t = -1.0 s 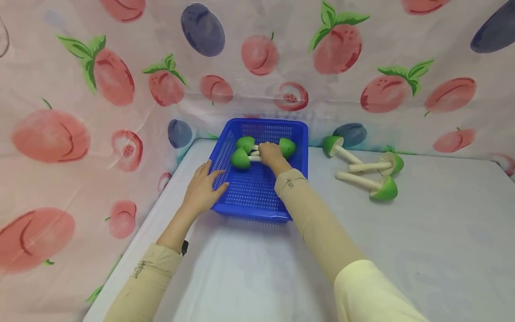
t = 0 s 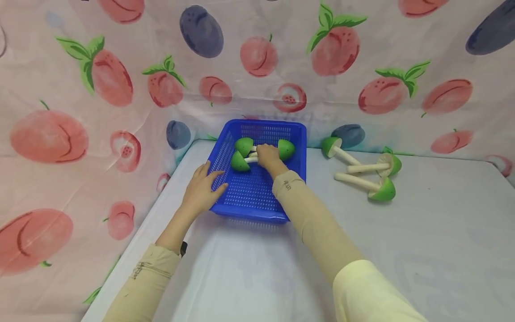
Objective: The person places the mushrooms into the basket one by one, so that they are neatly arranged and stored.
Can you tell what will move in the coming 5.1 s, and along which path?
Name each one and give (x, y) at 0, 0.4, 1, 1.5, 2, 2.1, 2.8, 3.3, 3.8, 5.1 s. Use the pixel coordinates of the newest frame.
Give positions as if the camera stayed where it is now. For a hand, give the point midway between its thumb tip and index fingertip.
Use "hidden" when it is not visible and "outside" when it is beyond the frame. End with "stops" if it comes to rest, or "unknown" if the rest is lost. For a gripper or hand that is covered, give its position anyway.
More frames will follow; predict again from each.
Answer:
right hand: (261, 158) (258, 162) (256, 161) (244, 147) (240, 124) (242, 122) (289, 123) (332, 150) (369, 162) (390, 175)

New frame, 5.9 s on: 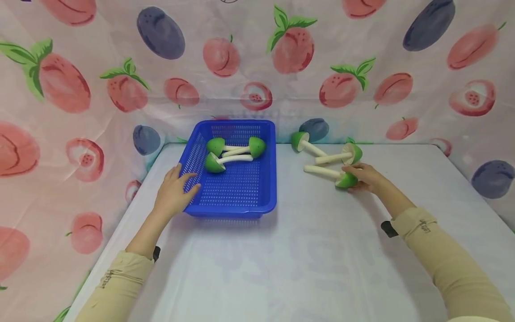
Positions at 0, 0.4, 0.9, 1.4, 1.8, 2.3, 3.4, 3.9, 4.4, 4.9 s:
green-capped toy mushroom: (336, 175) (338, 177) (336, 179) (326, 173) (322, 167) (314, 161) (279, 148) (259, 151) (244, 151) (233, 143)
right hand: (346, 167) (348, 168) (342, 167) (334, 165) (329, 161) (320, 154) (281, 141) (259, 142) (242, 143) (235, 139)

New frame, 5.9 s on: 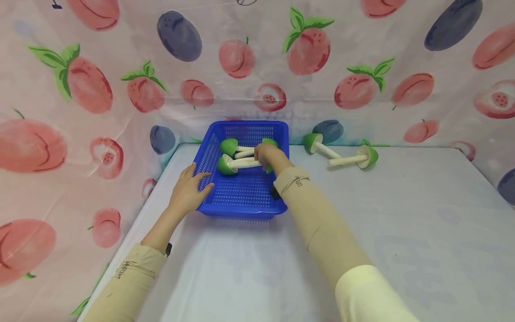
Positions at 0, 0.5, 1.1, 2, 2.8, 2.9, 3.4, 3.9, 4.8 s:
right hand: (261, 164) (255, 156) (246, 165) (244, 165) (226, 161) (227, 158) (226, 160) (248, 166) (247, 160)

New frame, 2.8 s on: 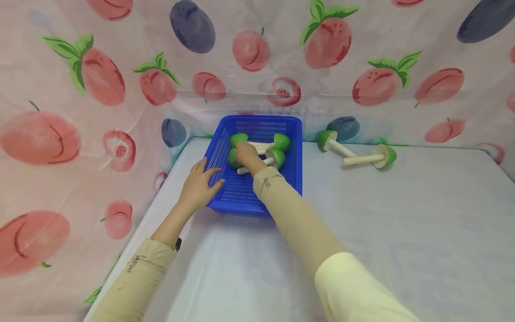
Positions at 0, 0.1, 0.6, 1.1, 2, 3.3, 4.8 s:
right hand: (236, 157) (237, 154) (236, 156) (259, 163) (257, 156) (257, 150) (328, 136)

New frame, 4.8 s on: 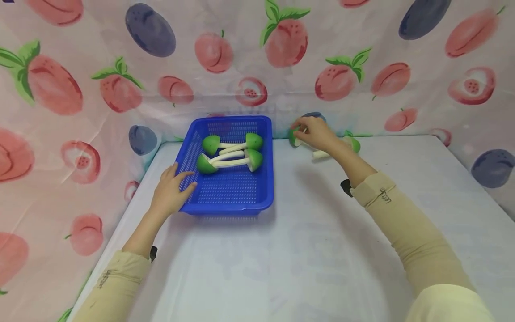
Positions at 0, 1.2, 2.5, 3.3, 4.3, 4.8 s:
green-capped toy mushroom: (343, 148) (341, 150) (338, 151) (326, 137) (287, 129) (265, 122)
right hand: (294, 132) (332, 151) (330, 157) (327, 143) (291, 137) (271, 130)

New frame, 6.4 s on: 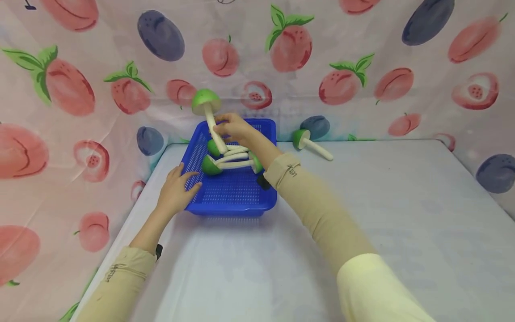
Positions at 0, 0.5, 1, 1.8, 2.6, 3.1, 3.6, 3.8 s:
green-capped toy mushroom: (209, 116) (212, 140) (215, 162) (219, 180) stops
right hand: (215, 127) (218, 146) (222, 163) (229, 181) (216, 157) (207, 161) (210, 160) (210, 157)

